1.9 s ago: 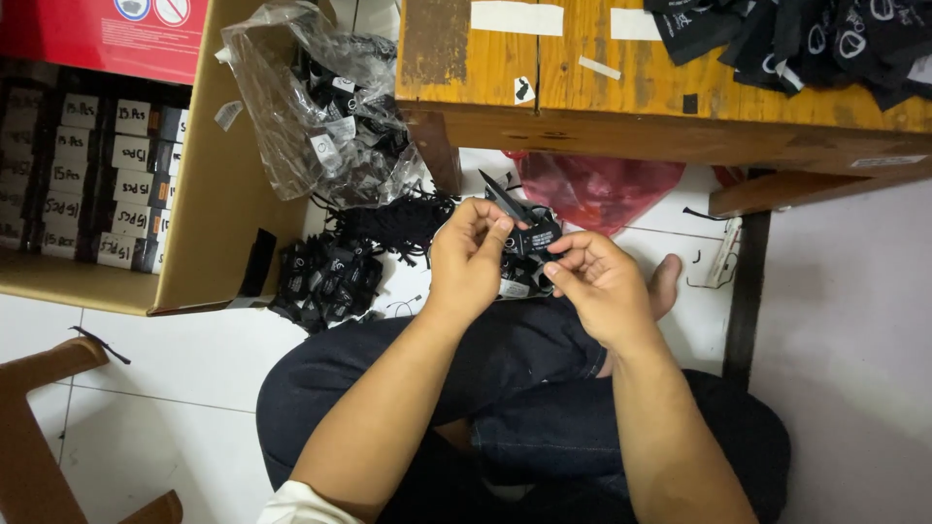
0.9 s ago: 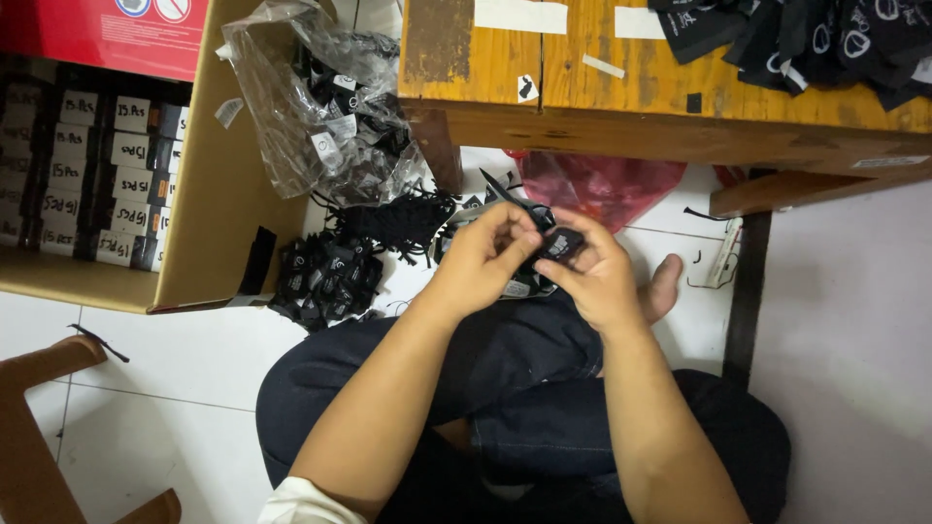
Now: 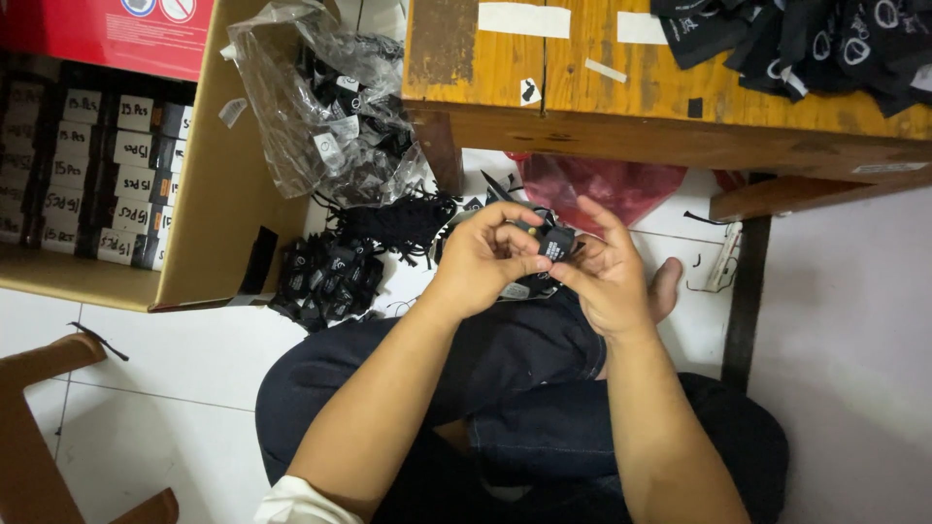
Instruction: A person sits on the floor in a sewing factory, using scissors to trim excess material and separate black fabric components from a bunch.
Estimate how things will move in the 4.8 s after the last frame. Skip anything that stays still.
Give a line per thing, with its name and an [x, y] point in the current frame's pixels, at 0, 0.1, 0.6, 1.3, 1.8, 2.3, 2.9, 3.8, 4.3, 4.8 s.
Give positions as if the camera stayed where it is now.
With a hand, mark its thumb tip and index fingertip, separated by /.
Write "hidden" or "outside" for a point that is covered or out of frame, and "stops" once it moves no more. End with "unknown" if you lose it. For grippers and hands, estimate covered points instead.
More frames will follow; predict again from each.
small stack of black fabric labels: [553, 245] [555, 244] [556, 241] [536, 242] [549, 241] [544, 235] [537, 239] [527, 245] [443, 256] [402, 246]
left hand: [547, 268]/[538, 221] [546, 268]/[536, 221] [547, 260]/[536, 205] [535, 248]/[527, 231] [520, 244]/[514, 231] [509, 241]/[512, 235] [582, 292]/[582, 280] [567, 347]/[560, 333] [689, 444]/[716, 427] [746, 398]/[763, 380]
right hand: [547, 272]/[588, 196] [546, 272]/[584, 197] [551, 265]/[583, 201] [542, 261]/[552, 246] [574, 250]/[585, 226] [577, 250]/[582, 240] [555, 256]/[562, 242] [512, 255]/[514, 235] [434, 265]/[423, 249] [402, 254]/[399, 235]

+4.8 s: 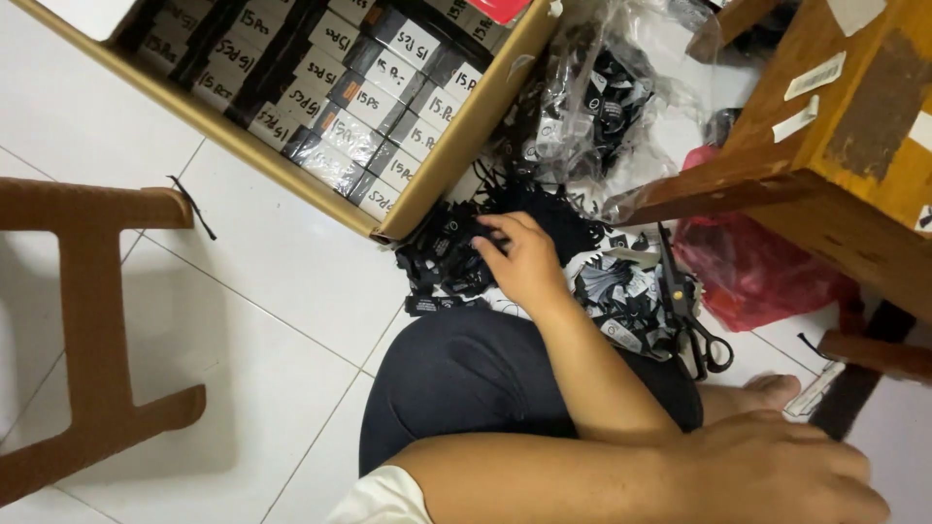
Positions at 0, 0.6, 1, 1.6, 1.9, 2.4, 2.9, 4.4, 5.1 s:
small stack of black fabric labels: [469, 233] [432, 245] [432, 245] hidden hidden hidden hidden hidden hidden
thick stack of black and white fabric labels: [603, 278] [603, 278] [572, 270] [793, 326] [869, 317] outside outside outside outside
left hand: [810, 505]/[828, 492] [749, 436]/[745, 428] [735, 434]/[741, 419] [716, 354]/[666, 312] [724, 331]/[702, 330] [703, 304]/[695, 320] [680, 306]/[671, 307] [713, 315]/[703, 319] [716, 323]/[706, 328]
right hand: [481, 244]/[483, 223] [584, 279]/[571, 252] [577, 277]/[569, 263] [695, 328]/[693, 312] [691, 312]/[707, 298] [698, 314]/[717, 295] [687, 324]/[714, 297] [715, 312]/[725, 309] [712, 314]/[719, 307]

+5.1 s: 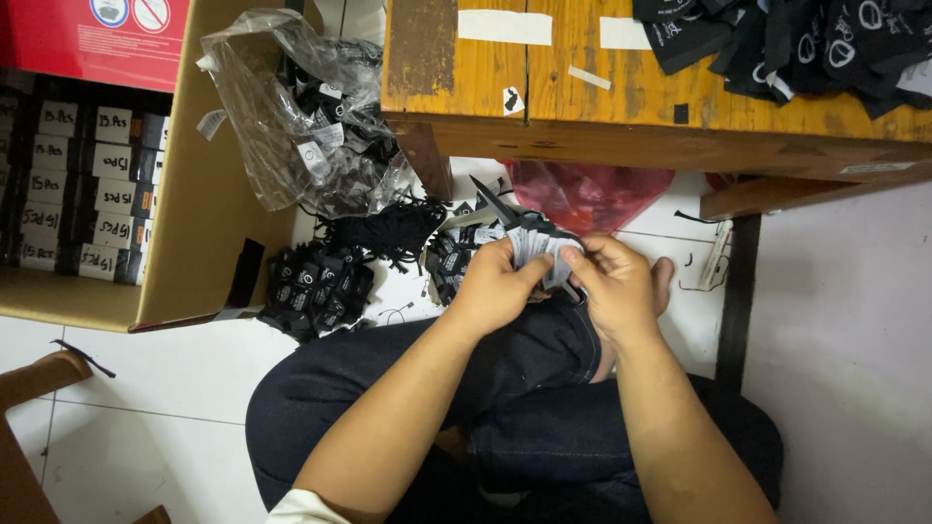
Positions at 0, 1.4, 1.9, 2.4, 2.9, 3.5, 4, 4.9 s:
thick stack of black and white fabric labels: [543, 255] [543, 254] [545, 251] [553, 246] [550, 246] [550, 244] [558, 245] [610, 247]
left hand: [550, 259]/[550, 266] [548, 255]/[550, 261] [545, 250]/[547, 259] [539, 251]/[545, 260] [540, 250]/[547, 252] [550, 253]/[548, 250] [548, 257]/[548, 252] [496, 239]/[500, 254]
right hand: [565, 249]/[572, 240] [560, 251]/[572, 238] [561, 250]/[569, 236] [573, 248]/[582, 237] [573, 247]/[583, 237] [563, 248]/[572, 240] [567, 246]/[577, 240] [603, 229]/[595, 248]

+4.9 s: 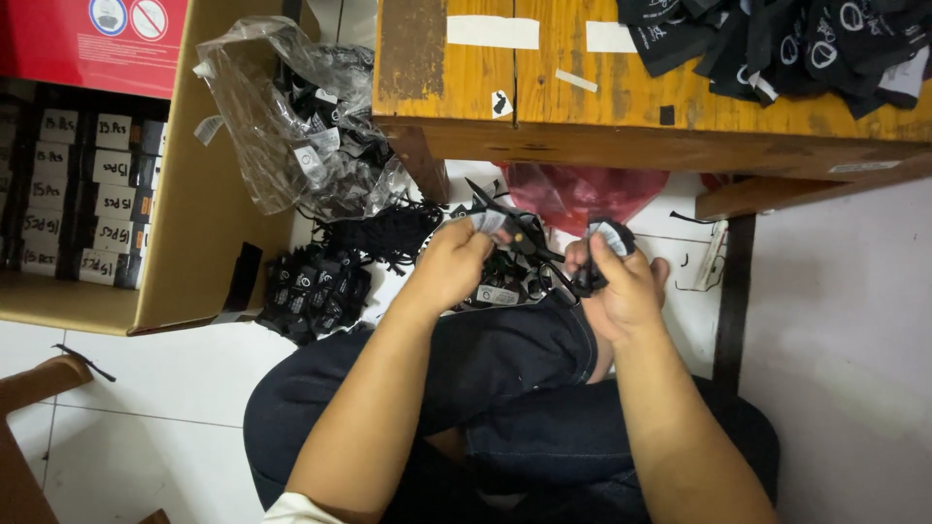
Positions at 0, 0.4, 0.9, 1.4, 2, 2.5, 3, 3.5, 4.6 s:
thick stack of black and white fabric labels: [606, 247] [594, 248] [551, 253] [556, 262] [539, 253] [513, 242] [516, 251] [490, 254] [542, 265]
left hand: [494, 241]/[499, 256] [488, 270]/[471, 247] [546, 275]/[545, 235] [546, 283]/[560, 234] [533, 272]/[557, 236] [508, 229]/[533, 209] [508, 233]/[514, 207] [481, 226]/[476, 193] [533, 284]/[527, 194]
right hand: [599, 229]/[591, 248] [603, 242]/[582, 251] [612, 265]/[566, 235] [554, 266]/[547, 260] [538, 260]/[547, 243] [531, 258]/[533, 251] [514, 276]/[519, 281] [505, 287]/[521, 265] [544, 264]/[543, 248]

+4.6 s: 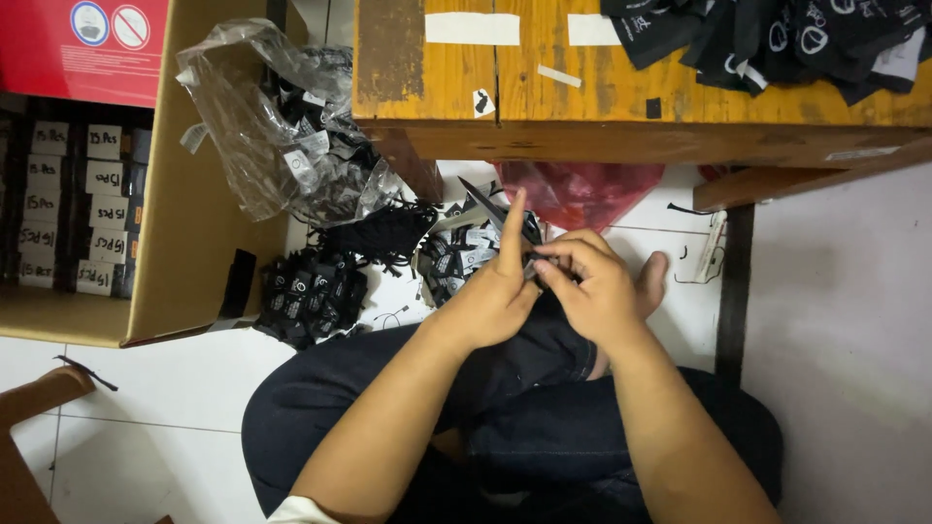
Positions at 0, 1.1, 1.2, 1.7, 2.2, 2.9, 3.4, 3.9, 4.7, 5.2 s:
thick stack of black and white fabric labels: [534, 265] [553, 259] [556, 264] [545, 260] [546, 259] [522, 247] [508, 237] [522, 258] [508, 264] [515, 258]
left hand: [525, 286]/[516, 194] [539, 270]/[534, 264] [546, 273]/[539, 262] [532, 262]/[541, 244] [528, 258]/[537, 239] [523, 246]/[523, 250] [527, 253]/[510, 254] [532, 278]/[513, 279] [501, 270]/[513, 253] [503, 250]/[506, 230]
right hand: [537, 265]/[535, 248] [545, 269]/[550, 239] [551, 271]/[559, 251] [561, 261]/[567, 238] [551, 267]/[557, 243] [552, 249]/[539, 246] [517, 269]/[524, 266] [507, 275]/[534, 276] [521, 279]/[529, 276] [530, 273]/[531, 255]

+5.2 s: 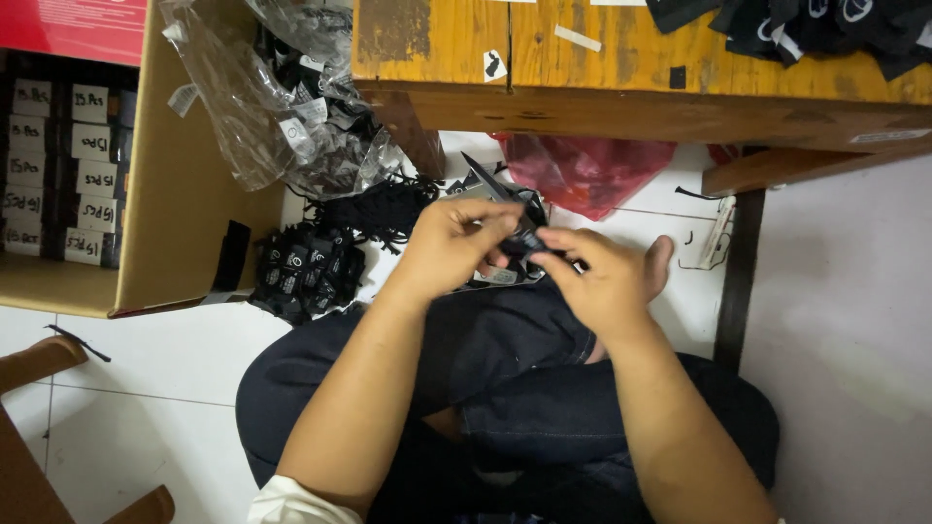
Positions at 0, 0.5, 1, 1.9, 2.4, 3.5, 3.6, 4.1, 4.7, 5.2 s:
thick stack of black and white fabric labels: [524, 240] [536, 223] [537, 248] [554, 257] [556, 252] [554, 265] [554, 265] [560, 260] [553, 254] [566, 256]
left hand: [512, 231]/[516, 210] [545, 246]/[538, 216] [543, 235]/[547, 227] [550, 240]/[572, 245] [551, 244]/[563, 266] [553, 269]/[567, 267] [553, 270]/[567, 267] [555, 267]/[569, 271] [560, 282]/[566, 238] [548, 256]/[559, 241]
right hand: [540, 256]/[543, 237] [537, 260]/[552, 230] [553, 258]/[575, 198] [557, 253]/[557, 210] [554, 254]/[563, 213] [562, 269]/[570, 244] [560, 270]/[570, 251] [559, 274]/[563, 249] [575, 261]/[588, 240] [573, 259]/[572, 233]

